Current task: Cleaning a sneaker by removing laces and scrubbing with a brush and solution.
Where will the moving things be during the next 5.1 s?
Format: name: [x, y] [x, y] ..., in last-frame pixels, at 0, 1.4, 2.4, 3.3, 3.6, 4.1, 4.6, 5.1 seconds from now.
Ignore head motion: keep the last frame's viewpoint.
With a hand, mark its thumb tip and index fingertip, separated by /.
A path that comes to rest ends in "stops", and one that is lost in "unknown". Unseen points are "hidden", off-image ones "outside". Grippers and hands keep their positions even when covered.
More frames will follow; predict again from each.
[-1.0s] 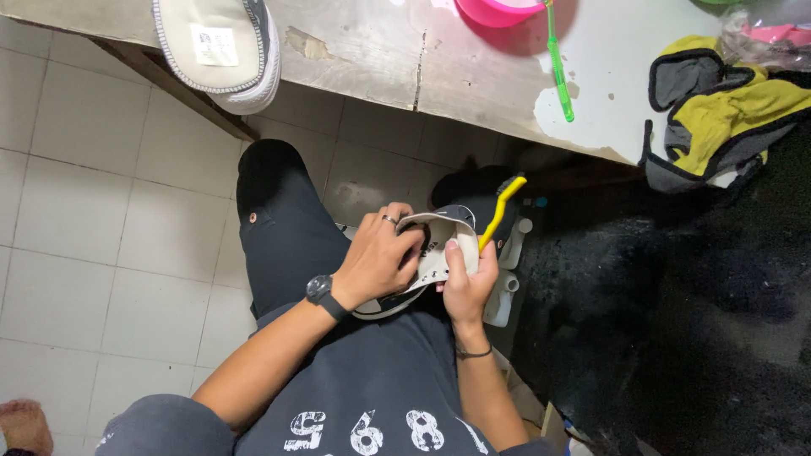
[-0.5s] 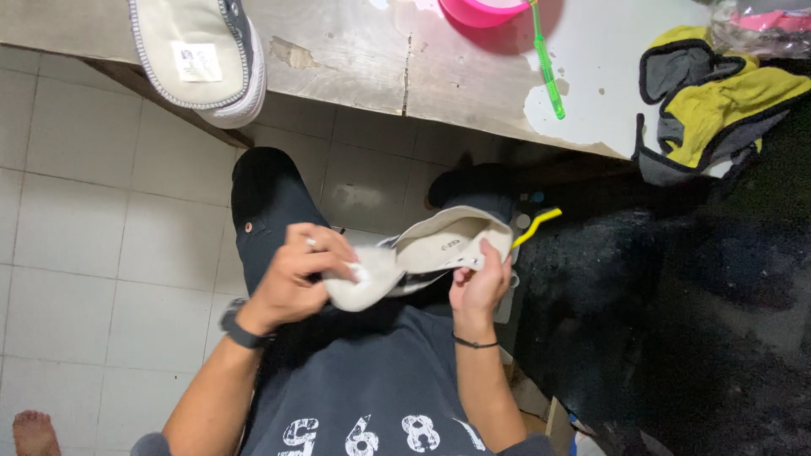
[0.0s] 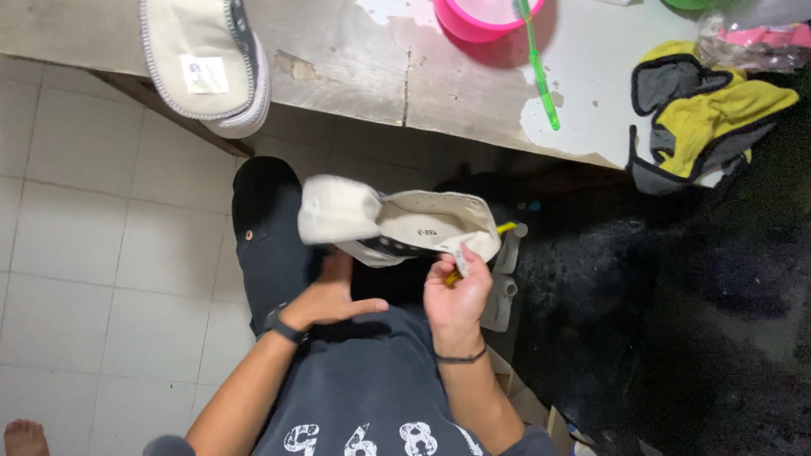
black high-top sneaker with white sole: [405, 232] [320, 220] [342, 252] [311, 247] [295, 233] [288, 234] [291, 225] [323, 237]
yellow toothbrush: [488, 244] [443, 202] [396, 228] [373, 278] [427, 253] [399, 283] [393, 269] hidden
left hand: [383, 293]/[363, 237] [289, 197]/[312, 224] [320, 199]/[341, 247] [245, 234]/[288, 208] [230, 212]/[269, 186] [221, 216]/[252, 187] [198, 212]/[221, 182] [206, 204]/[219, 174]
right hand: [460, 247]/[459, 250] [441, 216]/[448, 232] [403, 240]/[413, 245] [381, 281]/[381, 282] [440, 269]/[444, 267] [413, 280]/[412, 288] [408, 269]/[415, 282] [409, 266]/[421, 268]

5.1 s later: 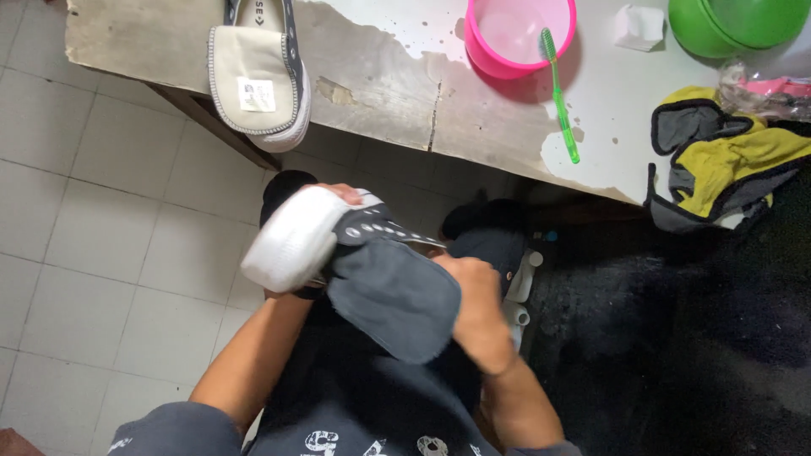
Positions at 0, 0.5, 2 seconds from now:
left hand: [241, 212]/[255, 185] [244, 209]/[253, 183] [268, 268]/[353, 197]
right hand: [426, 284]/[437, 286] [417, 290]/[424, 292] [405, 292]/[421, 303]

